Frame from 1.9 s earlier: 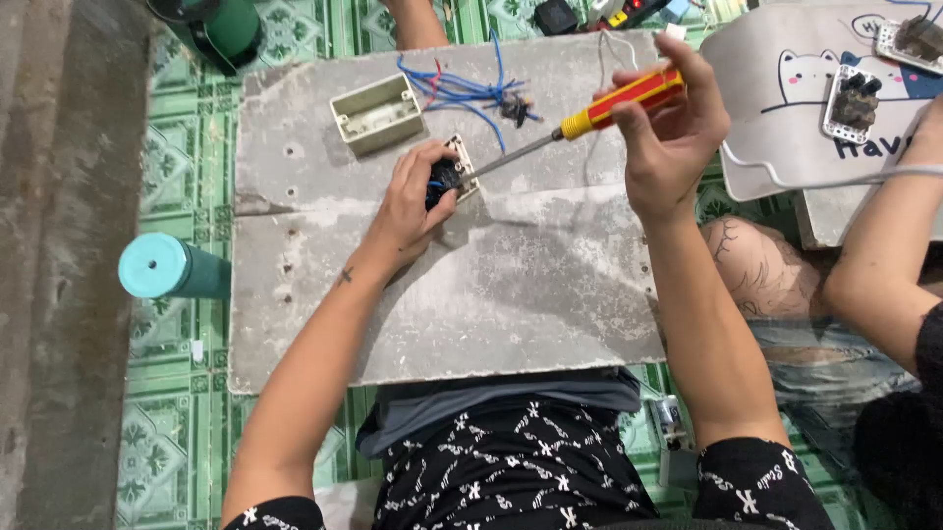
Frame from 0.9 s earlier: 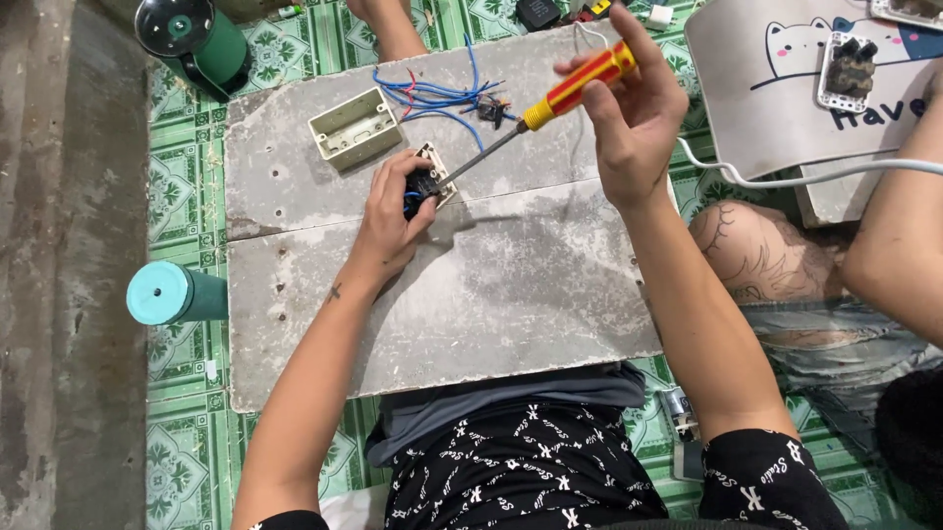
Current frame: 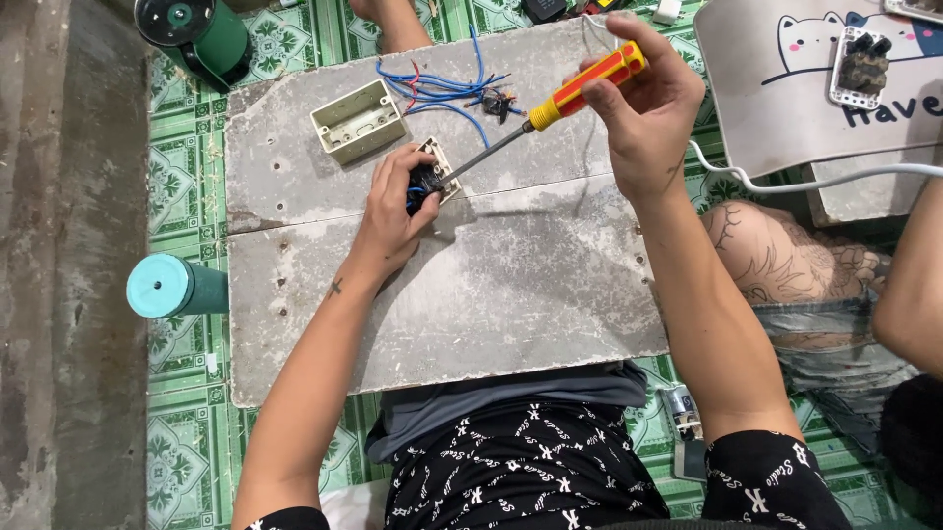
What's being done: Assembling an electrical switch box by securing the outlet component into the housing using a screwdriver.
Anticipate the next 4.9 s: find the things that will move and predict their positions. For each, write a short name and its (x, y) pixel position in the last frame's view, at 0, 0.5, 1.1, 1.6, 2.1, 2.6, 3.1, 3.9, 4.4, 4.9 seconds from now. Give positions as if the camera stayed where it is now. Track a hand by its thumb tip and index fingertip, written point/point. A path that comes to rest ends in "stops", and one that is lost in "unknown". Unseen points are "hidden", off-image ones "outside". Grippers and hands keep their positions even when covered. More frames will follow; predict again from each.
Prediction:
metal screwdriver shaft: (486, 153) (485, 153) (486, 153) (483, 155) (481, 154) (476, 155) (483, 155) (492, 152) (508, 149) (506, 148)
right hand: (587, 84)/(608, 26) (600, 76)/(617, 14) (587, 75)/(604, 23) (579, 83)/(634, 6) (580, 76)/(597, 24) (596, 73)/(610, 4) (591, 73)/(599, 29) (589, 65)/(594, 46) (580, 72)/(583, 65) (584, 62)/(596, 50)

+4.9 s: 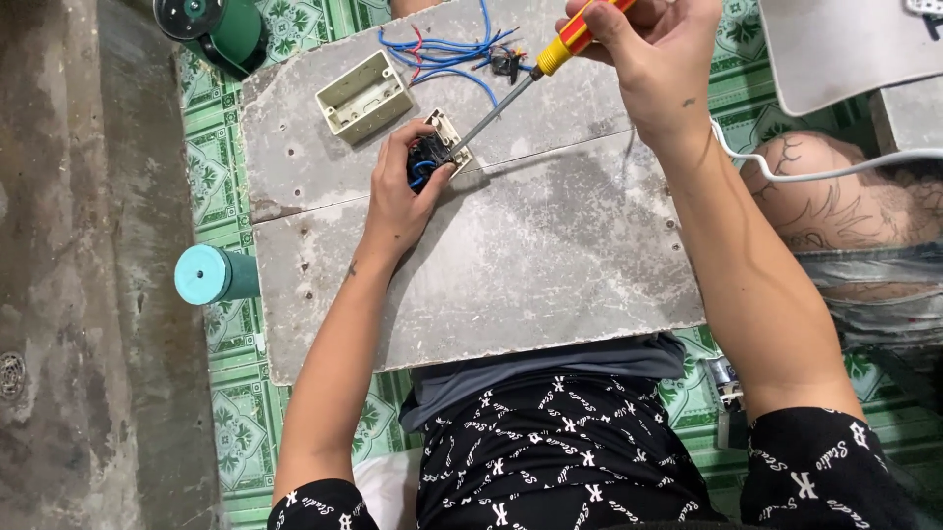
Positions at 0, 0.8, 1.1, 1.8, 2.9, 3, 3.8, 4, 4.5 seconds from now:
red and yellow screwdriver: (572, 35) (562, 39) (574, 31) (604, 1) (551, 94) stops
metal screwdriver shaft: (492, 115) (474, 124) (485, 122) (505, 57) (435, 59) stops
wired outlet faceplate: (433, 153) (437, 155) (442, 155) (446, 162) (438, 171) (440, 172) (499, 100) (505, 88) (501, 83)
cream plastic housing box: (364, 97) (364, 97) (364, 97) (364, 97) (364, 97) (366, 100) (381, 85) (409, 102) (430, 117)
left hand: (447, 163)/(432, 133) (451, 166)/(434, 133) (457, 168)/(437, 133) (453, 163)/(437, 123) (365, 128)/(303, 74) (366, 130)/(321, 79) (389, 134)/(338, 97) (411, 148)/(367, 105) (426, 154)/(391, 117)
right hand: (590, 3)/outside (591, 13)/outside (596, 2)/outside outside (476, 170)/(461, 122) (465, 217)/(440, 156) (506, 138)/(507, 57) (508, 124)/(518, 43) (501, 122)/(523, 45)

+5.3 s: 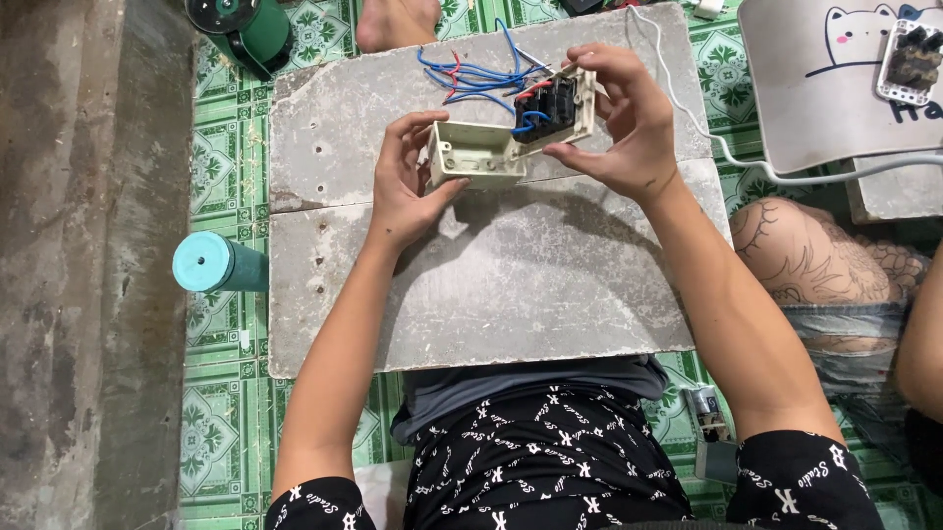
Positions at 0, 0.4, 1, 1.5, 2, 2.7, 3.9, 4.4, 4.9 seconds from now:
metal screwdriver shaft: (533, 59) (533, 59) (533, 59) (533, 59) (533, 59) (533, 59) (533, 59) (533, 59) (561, 82)
wired outlet faceplate: (553, 110) (547, 122) (525, 166) (514, 174) (516, 186) (517, 194) (512, 209) stops
cream plastic housing box: (476, 153) (477, 157) (478, 172) (469, 177) (505, 214) (506, 224) (512, 243) stops
small dark screw: (419, 163) (419, 163) (419, 163) (419, 163) (419, 163) (419, 163) (405, 180) (460, 170) (459, 177)
left hand: (469, 177)/(436, 120) (475, 187)/(439, 125) (502, 205)/(472, 136) (492, 209)/(470, 130) (499, 223)/(494, 136) (416, 159)/(423, 137) (411, 180)/(413, 178) (464, 175)/(469, 164) (459, 181)/(466, 173)
right hand: (549, 148)/(581, 62) (542, 166)/(568, 57) (503, 203)/(504, 127) (488, 219)/(491, 161) (513, 219)/(489, 165) (521, 233)/(500, 167) (510, 194)/(506, 172) (531, 149)/(526, 139) (613, 127)/(618, 131)

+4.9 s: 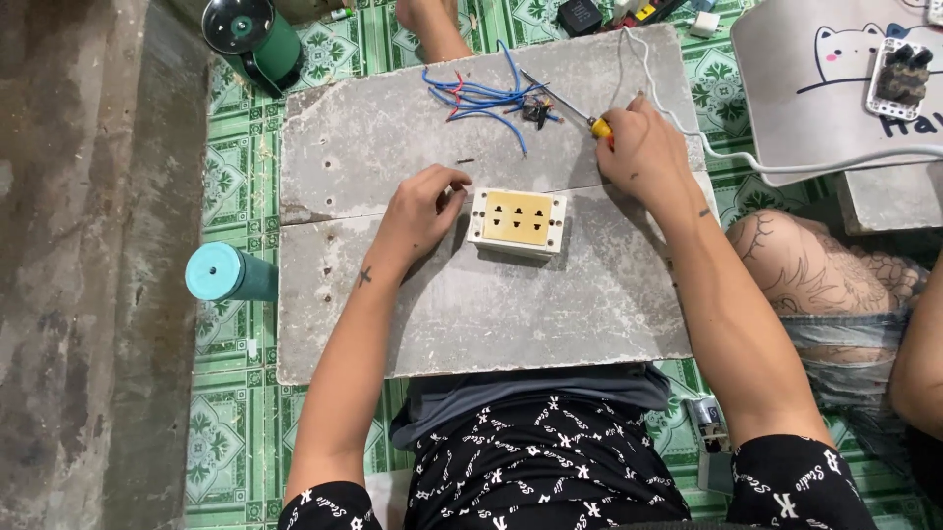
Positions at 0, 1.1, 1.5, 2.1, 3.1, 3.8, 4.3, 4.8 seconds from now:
red and yellow screwdriver: (606, 134) (548, 145) (537, 152) (519, 177) (563, 137) (564, 154) (558, 153) (568, 157)
metal screwdriver shaft: (557, 97) (488, 154) (401, 153) (413, 164) (499, 118) (500, 136) stops
small dark screw: (463, 187) hidden hidden hidden (423, 225) (430, 229) (424, 231) (464, 181)
left hand: (462, 192)/(469, 183) (437, 159)/(459, 152) (433, 154)/(425, 154) (445, 160)/(433, 160) (413, 152)/(426, 149) (427, 234)/(424, 235) (422, 237)/(420, 238) (464, 182)/(467, 172)
right hand: (611, 139)/(616, 143) (547, 147)/(535, 131) (533, 167)/(524, 143) (517, 184)/(507, 158) (560, 145)/(554, 126) (549, 169)/(545, 144) (541, 171)/(538, 151) (514, 182)/(509, 173)

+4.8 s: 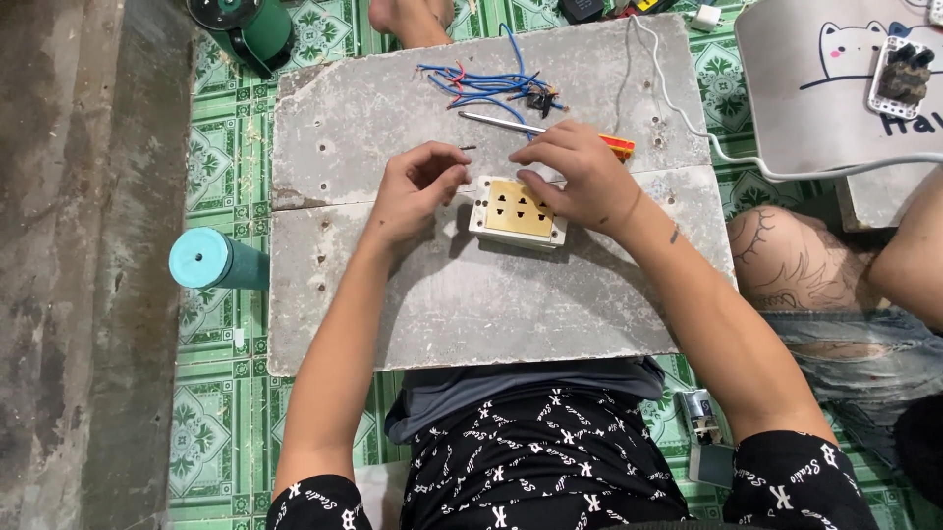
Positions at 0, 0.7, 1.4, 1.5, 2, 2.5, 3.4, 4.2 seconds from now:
cream plastic housing box: (516, 243) (516, 243) (514, 243) (514, 243) (490, 209) stops
small dark screw: (467, 169) (504, 178) (498, 205) (498, 203) (508, 173) (514, 176) (501, 206) (499, 200)
left hand: (467, 170)/(470, 160) (501, 245)/(496, 163) (499, 242)/(503, 167) (491, 237)/(502, 168) (512, 249)/(506, 169) (508, 240)/(504, 164) stops
right hand: (518, 172)/(513, 162) (511, 177)/(502, 172) (500, 206)/(491, 200) (498, 204)/(490, 196) (512, 175)/(505, 167) (517, 176)/(519, 174) (507, 213)/(508, 211) (521, 181)/(518, 180)

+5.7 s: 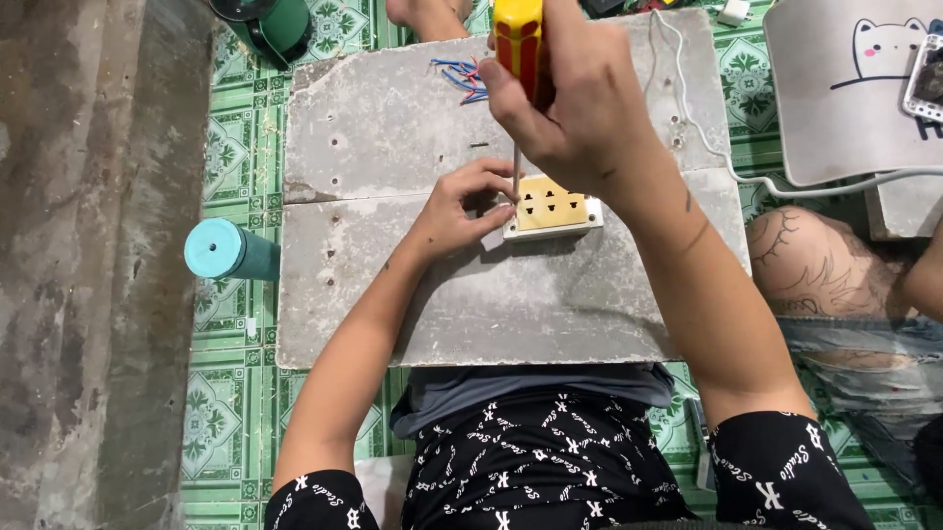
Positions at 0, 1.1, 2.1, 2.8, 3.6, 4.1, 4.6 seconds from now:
red and yellow screwdriver: (519, 66) (512, 92) (508, 103) (503, 111) (504, 111) (505, 110) (511, 117)
right hand: (482, 61)/(519, 60) (484, 76)/(483, 36) (518, 77)/(473, 28) (487, 98)/(447, 43) (468, 118)/(459, 58) (473, 101)/(450, 60) (521, 101)/(455, 86)

